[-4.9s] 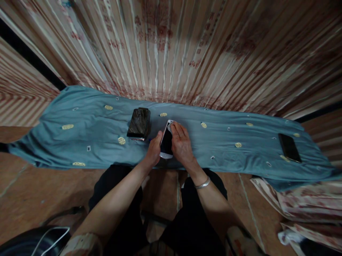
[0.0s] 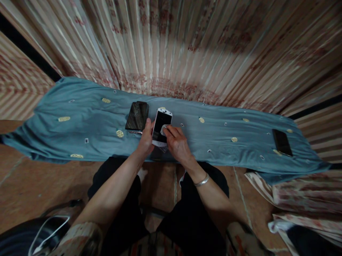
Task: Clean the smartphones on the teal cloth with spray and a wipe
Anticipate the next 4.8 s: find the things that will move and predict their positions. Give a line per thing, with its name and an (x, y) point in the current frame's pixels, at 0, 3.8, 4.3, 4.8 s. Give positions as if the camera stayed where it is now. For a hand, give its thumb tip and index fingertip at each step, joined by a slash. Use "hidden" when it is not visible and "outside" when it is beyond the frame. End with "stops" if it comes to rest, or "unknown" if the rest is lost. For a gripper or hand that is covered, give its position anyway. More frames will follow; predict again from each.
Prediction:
right hand: (168, 136)/(161, 128) (170, 131)/(163, 126) (168, 133)/(160, 127) (162, 138)/(155, 132)

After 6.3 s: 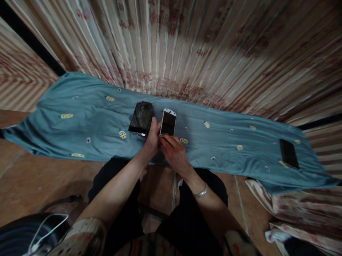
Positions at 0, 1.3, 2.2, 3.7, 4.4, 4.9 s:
white smartphone: (168, 125) (163, 124) (165, 126) (168, 127) (170, 131) (172, 136)
small white wipe: (161, 136) (165, 138) (164, 140) (161, 136) (162, 134) (170, 127)
left hand: (155, 114)/(172, 118) (149, 112)/(167, 112) (150, 115)/(168, 115) (154, 116)/(171, 119) (157, 119)/(172, 124) (165, 122)/(177, 127)
right hand: (161, 144)/(156, 139) (166, 143)/(162, 140) (165, 145)/(160, 142) (161, 144)/(155, 139) (164, 140)/(158, 134) (172, 132)/(166, 124)

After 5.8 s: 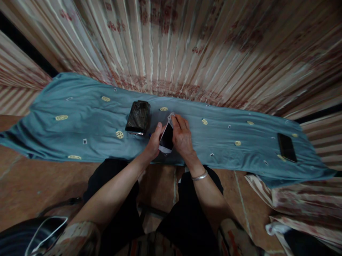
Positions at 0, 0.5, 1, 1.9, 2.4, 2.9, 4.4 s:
white smartphone: (169, 134) (168, 132) (166, 131) (166, 131) (166, 130) (163, 127) (158, 123)
small white wipe: (171, 119) (173, 120) (176, 120) (174, 122) (173, 123) (168, 127) (164, 132)
left hand: (162, 119)/(176, 122) (159, 117)/(174, 118) (155, 116)/(172, 117) (155, 115)/(172, 117) (154, 115)/(171, 116) (149, 114)/(168, 113) (144, 114)/(162, 111)
right hand: (174, 127)/(168, 115) (177, 127)/(171, 116) (179, 127)/(174, 116) (177, 130)/(172, 118) (177, 130)/(171, 120) (173, 134)/(166, 126) (167, 138)/(162, 131)

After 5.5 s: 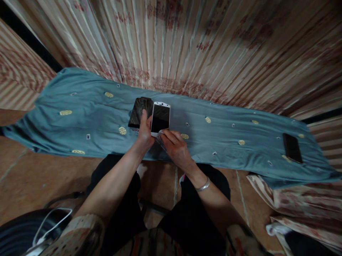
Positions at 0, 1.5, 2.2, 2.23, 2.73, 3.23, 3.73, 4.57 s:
white smartphone: (161, 119) (170, 127) (171, 130) (171, 130) (170, 128) (170, 128) (169, 128) (167, 122)
small white wipe: (160, 134) (165, 124) (170, 118) (170, 118) (174, 119) (174, 120) (167, 124) (159, 133)
left hand: (145, 108)/(163, 108) (159, 116)/(173, 115) (162, 118)/(176, 116) (162, 118)/(177, 116) (160, 114)/(176, 114) (161, 115)/(175, 114) (158, 116)/(174, 114) (154, 111)/(170, 111)
right hand: (161, 140)/(156, 135) (169, 132)/(161, 121) (174, 127)/(166, 114) (174, 127)/(166, 114) (179, 127)/(172, 115) (178, 128)/(171, 116) (173, 132)/(165, 122) (163, 142)/(154, 135)

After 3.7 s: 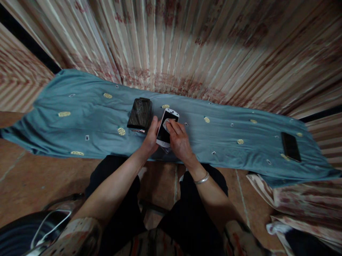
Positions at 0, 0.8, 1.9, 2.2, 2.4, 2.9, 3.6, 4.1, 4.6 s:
white smartphone: (167, 128) (165, 122) (164, 123) (167, 126) (168, 127) (166, 126) (160, 121) stops
small white wipe: (166, 124) (158, 133) (166, 129) (170, 124) (173, 121) (174, 121) (165, 130) stops
left hand: (157, 116)/(172, 115) (152, 112)/(169, 112) (151, 113)/(170, 110) (154, 113)/(171, 112) (156, 113)/(172, 112) (153, 112)/(170, 112) (145, 109)/(164, 111) (144, 107)/(162, 109) (146, 109)/(163, 108)
right hand: (172, 132)/(163, 122) (162, 143)/(152, 135) (171, 136)/(162, 126) (176, 131)/(167, 121) (179, 128)/(170, 117) (178, 129)/(171, 117) (170, 138)/(162, 128) (167, 139)/(160, 131) (165, 140)/(159, 132)

